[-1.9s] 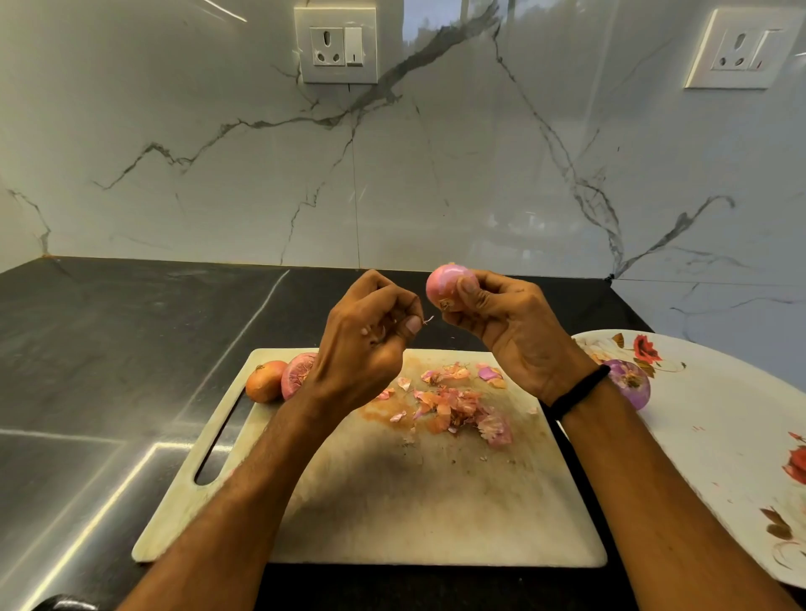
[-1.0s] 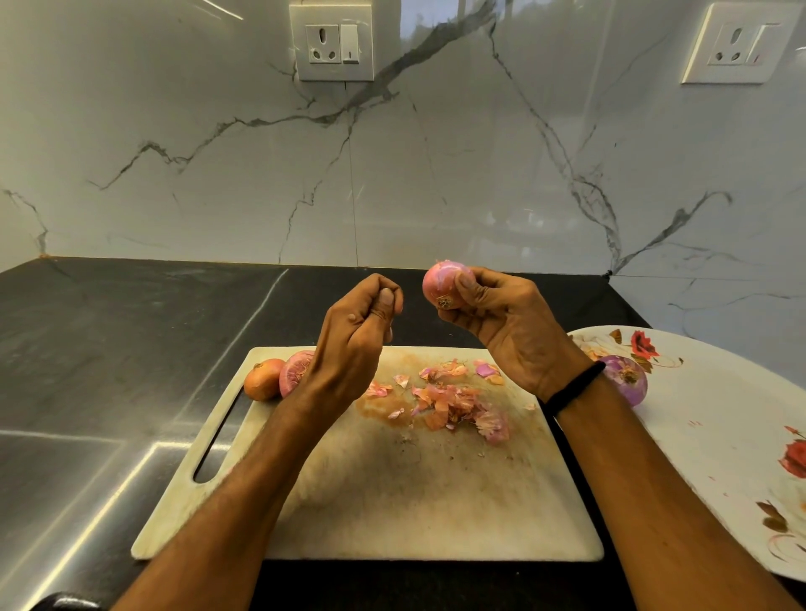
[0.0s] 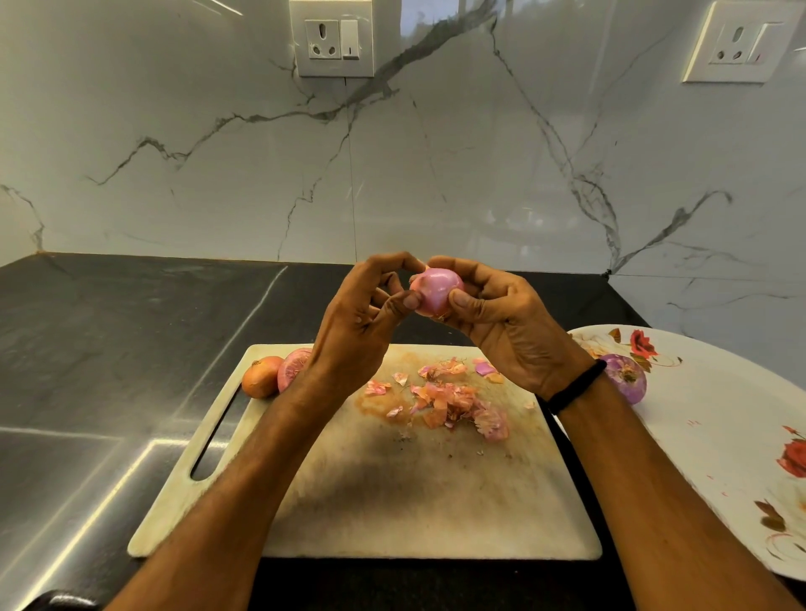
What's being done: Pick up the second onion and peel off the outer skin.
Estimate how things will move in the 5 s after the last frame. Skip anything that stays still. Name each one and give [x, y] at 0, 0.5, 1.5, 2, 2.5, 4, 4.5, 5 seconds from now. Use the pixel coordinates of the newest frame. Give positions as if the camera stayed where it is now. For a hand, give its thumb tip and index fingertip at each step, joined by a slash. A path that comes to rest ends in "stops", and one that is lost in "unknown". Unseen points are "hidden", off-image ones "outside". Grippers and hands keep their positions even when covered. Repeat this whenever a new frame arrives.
left hand: [421, 290]/[418, 263] [419, 295]/[418, 276] [416, 292]/[416, 276] [414, 292]/[416, 276] [416, 291]/[418, 271] [415, 289]/[418, 271] [414, 289]/[416, 270] [413, 288]/[406, 279]

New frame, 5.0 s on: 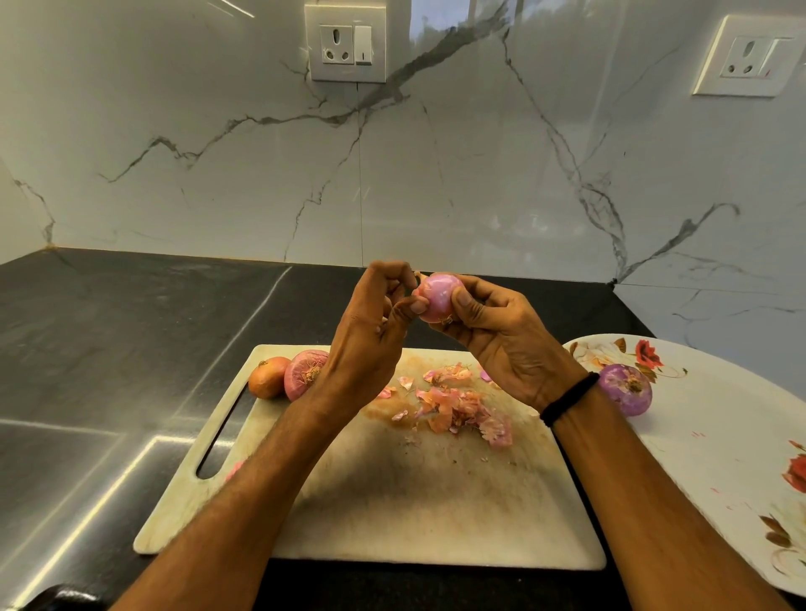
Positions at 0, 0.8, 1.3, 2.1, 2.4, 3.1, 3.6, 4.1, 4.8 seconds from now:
small pink onion: [440, 297] [432, 307] [438, 295] [427, 308] [436, 296] [437, 300] [438, 302] [442, 292] [448, 296]
left hand: [422, 293]/[415, 283] [411, 288]/[412, 282] [396, 283]/[398, 284] [393, 284]/[403, 285] [396, 282]/[405, 272] [411, 287]/[413, 276] [412, 289]/[419, 277] [406, 292]/[416, 286] [436, 308]/[419, 275]
right hand: [460, 290]/[436, 278] [452, 297]/[430, 285] [463, 289]/[436, 275] [450, 296]/[425, 284] [462, 288]/[436, 277] [464, 290]/[435, 278] [461, 292]/[434, 281] [464, 285]/[439, 275] [473, 278]/[436, 275]

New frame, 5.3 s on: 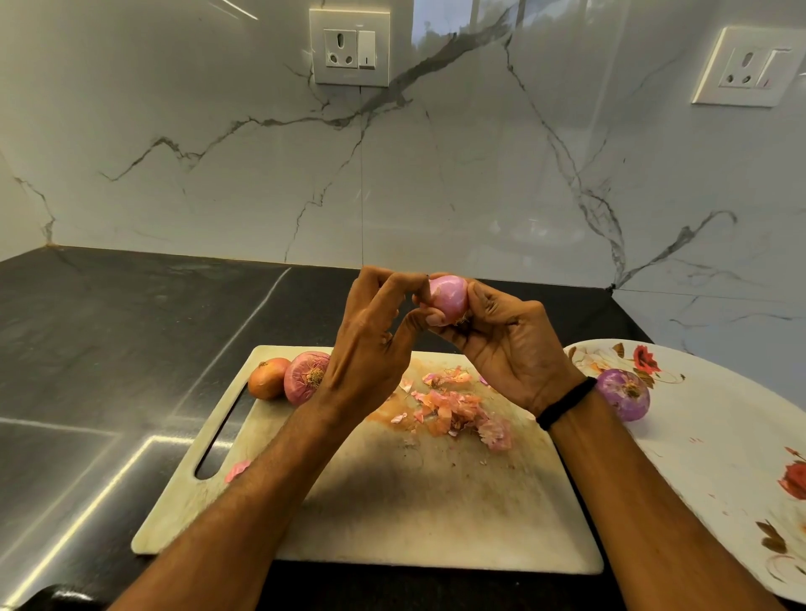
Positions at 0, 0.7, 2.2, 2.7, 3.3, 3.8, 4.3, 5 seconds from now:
left hand: [432, 308]/[426, 289] [432, 305]/[419, 295] [425, 305]/[424, 292] [413, 297]/[409, 279] [401, 293]/[402, 289] [406, 296]/[407, 293] [409, 298]/[406, 273] [423, 312]/[416, 309]

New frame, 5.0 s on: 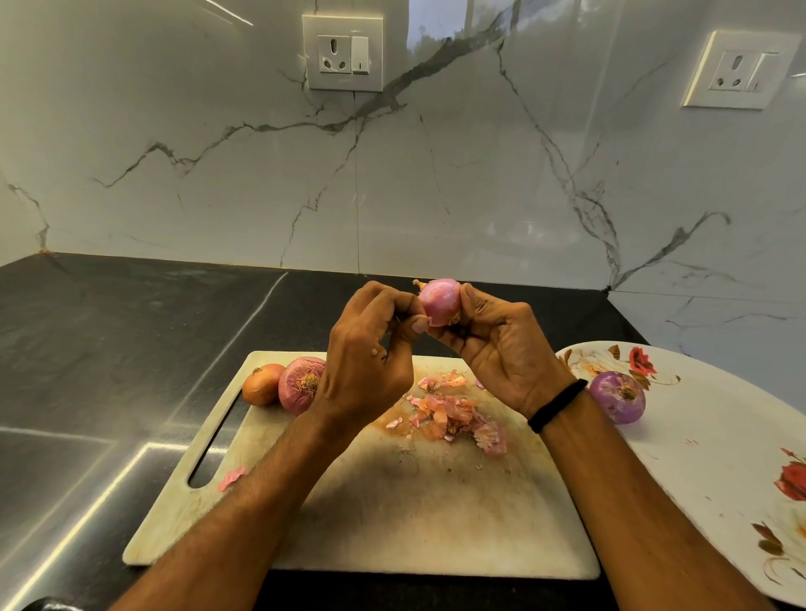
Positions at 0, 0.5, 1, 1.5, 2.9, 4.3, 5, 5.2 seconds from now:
left hand: [417, 316]/[410, 314] [421, 324]/[406, 297] [425, 321]/[419, 290] [421, 319]/[418, 288] [414, 315]/[413, 290] [412, 314]/[411, 308] [422, 320]/[417, 289] [420, 319]/[418, 302]

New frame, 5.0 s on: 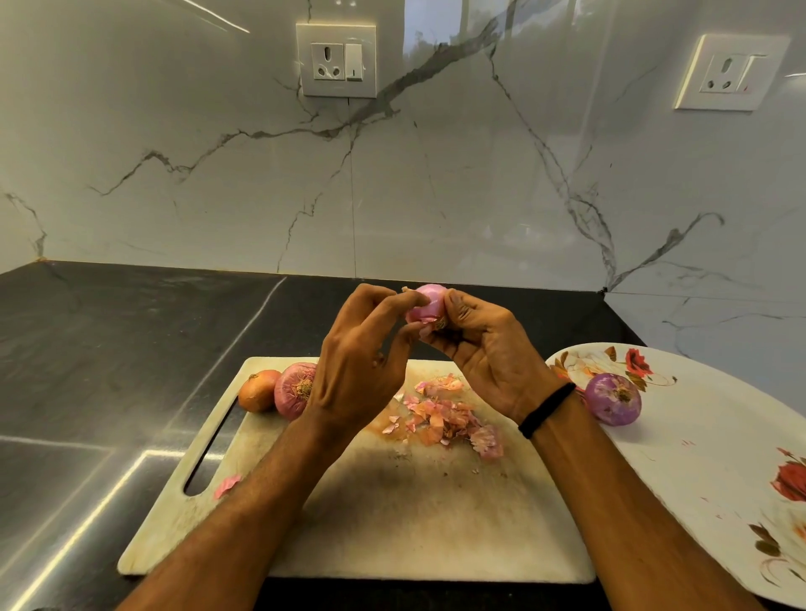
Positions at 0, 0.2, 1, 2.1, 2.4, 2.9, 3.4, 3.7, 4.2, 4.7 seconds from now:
left hand: [417, 325]/[411, 294] [414, 324]/[413, 306] [405, 339]/[409, 347] [415, 328]/[410, 298] [414, 328]/[400, 292] [418, 324]/[406, 305] [404, 316]/[403, 301] [400, 315]/[398, 306] [401, 321]/[402, 318] [421, 328]/[414, 287]

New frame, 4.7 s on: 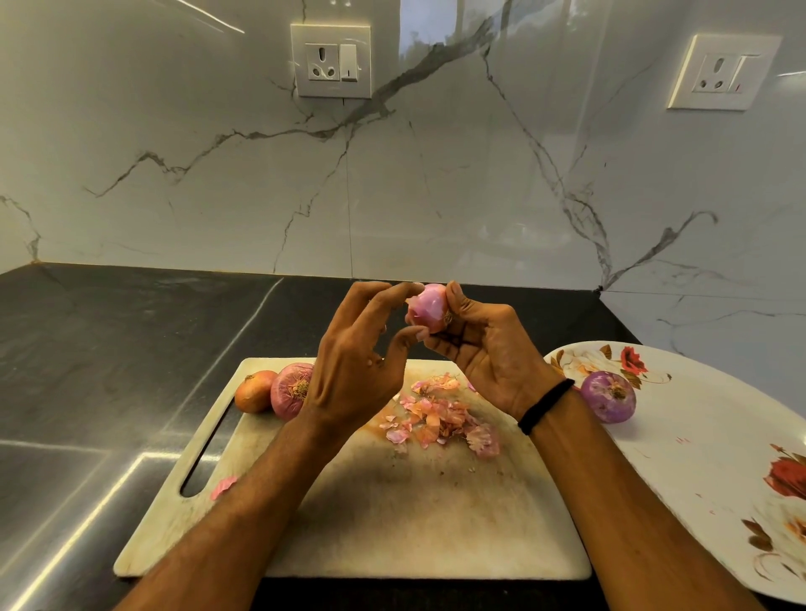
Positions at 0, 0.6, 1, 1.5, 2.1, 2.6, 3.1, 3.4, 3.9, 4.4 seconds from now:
left hand: [417, 328]/[409, 287] [402, 318]/[399, 305] [401, 320]/[402, 317] [398, 324]/[403, 318] [425, 331]/[412, 298] [410, 322]/[405, 309] [408, 321]/[404, 294] [405, 321]/[403, 298] [404, 324]/[401, 315] [410, 324]/[415, 296]
right hand: [455, 287]/[427, 296] [448, 292]/[425, 305] [456, 287]/[428, 297] [466, 287]/[436, 300] [457, 295]/[424, 300] [450, 298]/[420, 302] [448, 295]/[425, 301] [445, 301]/[421, 301] [444, 303]/[423, 302] [450, 298]/[425, 308]

